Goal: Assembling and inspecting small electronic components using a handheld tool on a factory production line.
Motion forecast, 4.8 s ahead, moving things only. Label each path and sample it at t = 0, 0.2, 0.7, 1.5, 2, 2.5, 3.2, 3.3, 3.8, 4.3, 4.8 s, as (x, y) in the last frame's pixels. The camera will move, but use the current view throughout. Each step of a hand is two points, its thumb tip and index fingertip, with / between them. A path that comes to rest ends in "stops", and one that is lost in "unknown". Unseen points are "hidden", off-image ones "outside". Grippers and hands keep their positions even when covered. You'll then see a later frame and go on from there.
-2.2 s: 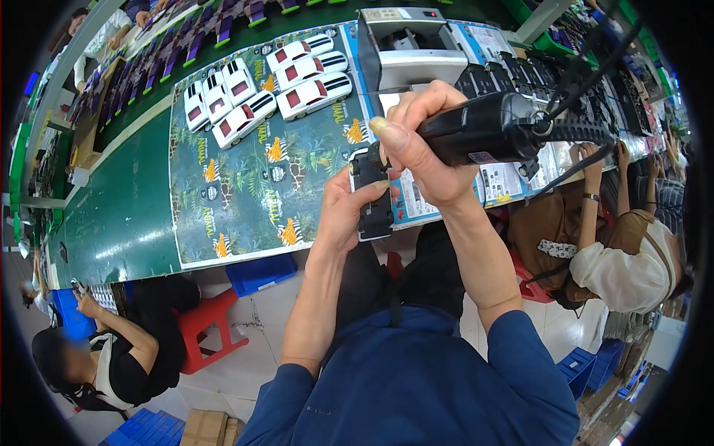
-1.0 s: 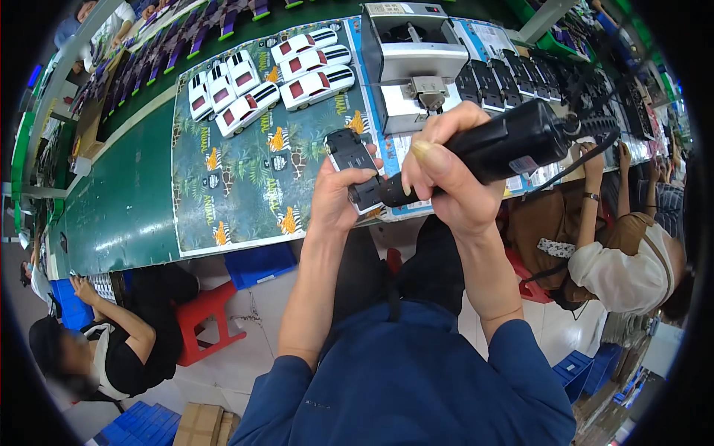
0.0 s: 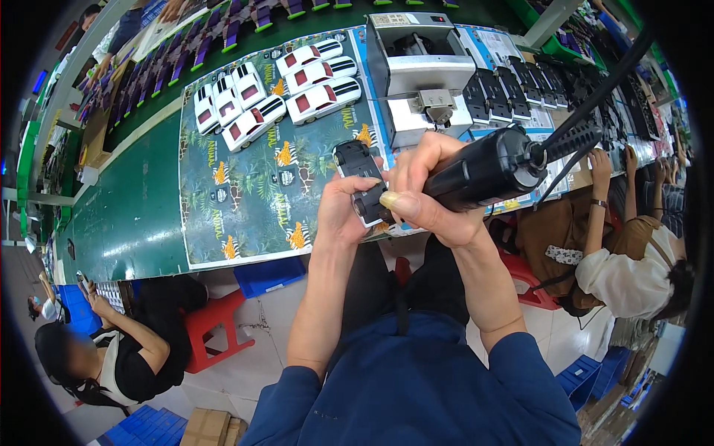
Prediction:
black electric screwdriver: (474, 175) (473, 176) (541, 189) (636, 257) (633, 217) (503, 69) (499, 161) (488, 158) (467, 148) (543, 93) (535, 126)
white toy car with black chassis: (363, 182) (368, 193) (216, 216) (447, 257) (447, 257) hidden hidden hidden hidden hidden hidden
white toy car with black chassis: (537, 165) (537, 165) (537, 165) (551, 163) (524, 199) (404, 213) (394, 223) (393, 222) (412, 226) (389, 212) (393, 202)
left hand: (368, 185)/(371, 162) (369, 179)/(373, 160) (282, 223)/(255, 170) (522, 152)/(485, 136) (467, 174)/(460, 156) (397, 188)/(400, 184) (406, 198)/(406, 182) (404, 199)/(404, 183) (402, 204)/(406, 196) (384, 213)/(373, 171) (388, 206)/(374, 160)
right hand: (387, 201)/(418, 189) (389, 201)/(419, 187) (547, 185)/(535, 172) (635, 276)/(630, 249) (653, 211)/(645, 202) (443, 50)/(455, 68) (424, 152)/(447, 146) (401, 155)/(425, 154) (384, 169)/(416, 167) (486, 62)/(494, 72) (485, 110)/(492, 125)

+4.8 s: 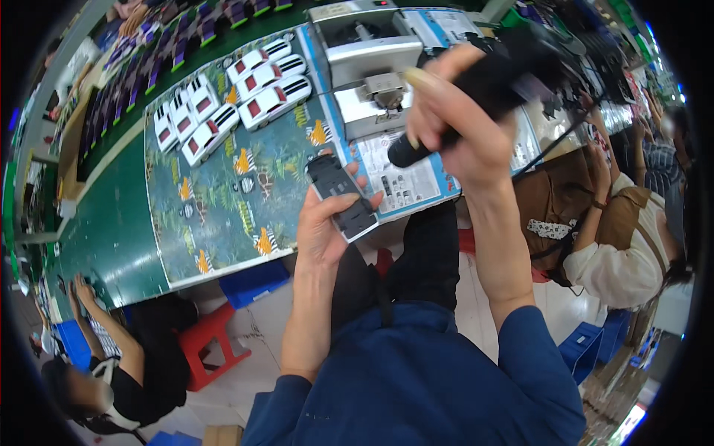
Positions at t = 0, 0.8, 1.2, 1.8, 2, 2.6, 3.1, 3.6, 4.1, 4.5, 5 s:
black electric screwdriver: (482, 95) (477, 167) (480, 186) (500, 185) (511, 190) (620, 216) (617, 232) (561, 104) (443, 42) (459, 129) (405, 131)
white toy car with black chassis: (341, 197) (349, 198) (352, 200) (182, 225) (128, 232) stops
white toy car with black chassis: (473, 71) (473, 71) (473, 71) (473, 71) (473, 71) (473, 71) (471, 75) (255, 148) (325, 207) (333, 208) (336, 213)
left hand: (350, 201)/(332, 156) (346, 183)/(356, 163) (341, 173)/(353, 158) (228, 238)/(192, 192) (248, 228)/(219, 207) (472, 71)/(451, 41) (470, 75)/(449, 49) (208, 128)/(237, 107) (319, 184)/(329, 177) (342, 187)/(341, 174) (345, 191)/(347, 177)
right hand: (420, 86)/(433, 101) (383, 228)/(415, 197) (386, 248)/(415, 216) (522, 198)/(508, 170) (519, 205)/(510, 177) (616, 254)/(613, 222) (595, 276)/(593, 242) (494, 80)/(512, 78) (369, 36)/(391, 54) (414, 105)/(426, 97) (312, 141)/(339, 138)

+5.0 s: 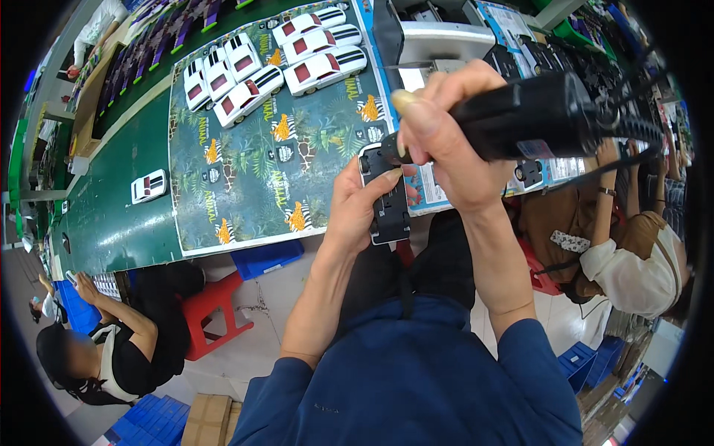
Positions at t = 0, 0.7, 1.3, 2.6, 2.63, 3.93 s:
black electric screwdriver: (502, 123) (481, 102) (563, 71) (517, 184) stops
white toy car with black chassis: (385, 195) (382, 193) (367, 186) (368, 178) (369, 178) (146, 189)
left hand: (396, 172)/(397, 158) (384, 164)/(386, 155) (376, 189)/(364, 137) (376, 173)/(366, 128) (376, 173)/(367, 130) (175, 185)/(159, 164)
right hand: (396, 111)/(428, 114) (362, 121)/(400, 119) (506, 38)/(514, 56) (423, 200)/(449, 184) (418, 202)/(447, 188) (497, 193)/(501, 169)

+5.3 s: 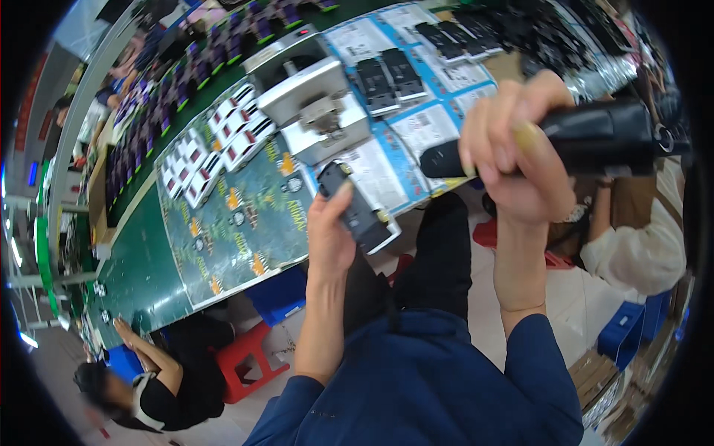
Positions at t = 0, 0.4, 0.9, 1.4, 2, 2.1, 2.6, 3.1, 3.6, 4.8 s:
black electric screwdriver: (552, 143) (325, 73) (280, 144) (312, 156) (325, 165) (326, 140) (311, 61) (312, 185) (322, 188) (333, 197)
white toy car with black chassis: (357, 207) (260, 224) (246, 235) (249, 232) (249, 232) (247, 227) (259, 222) (257, 228) (257, 226) hidden
left hand: (349, 189)/(350, 173) (309, 203)/(315, 195) (327, 200)/(327, 184) (328, 201)/(326, 187) (321, 197)/(322, 187) (306, 196)/(309, 182) (319, 213)/(307, 182) (313, 211)/(303, 183) (313, 211)/(307, 184) (319, 184)/(316, 168)
right hand: (503, 136)/(519, 122) (261, 100)/(275, 92) (238, 159)/(265, 137) (254, 192)/(265, 183) (255, 186)/(278, 166) (263, 156)/(287, 135) (255, 89)/(274, 94) (260, 211)/(280, 207) (272, 217)/(285, 198) (316, 195)/(334, 185)

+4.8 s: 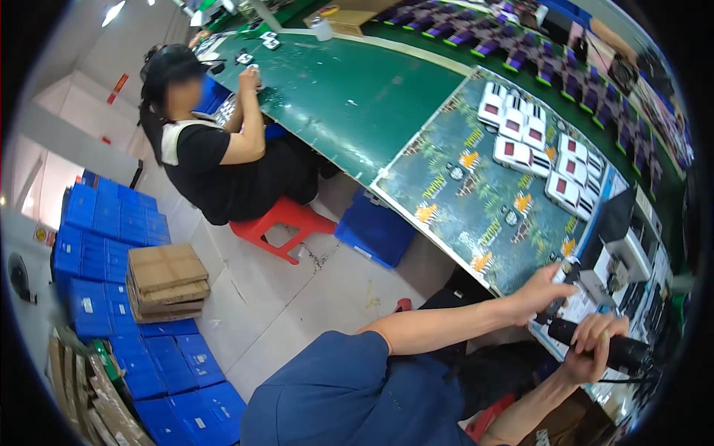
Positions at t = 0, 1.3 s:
white toy car with black chassis: (559, 288) (593, 344)
left hand: (574, 294)/(578, 281) (594, 351)/(606, 308)

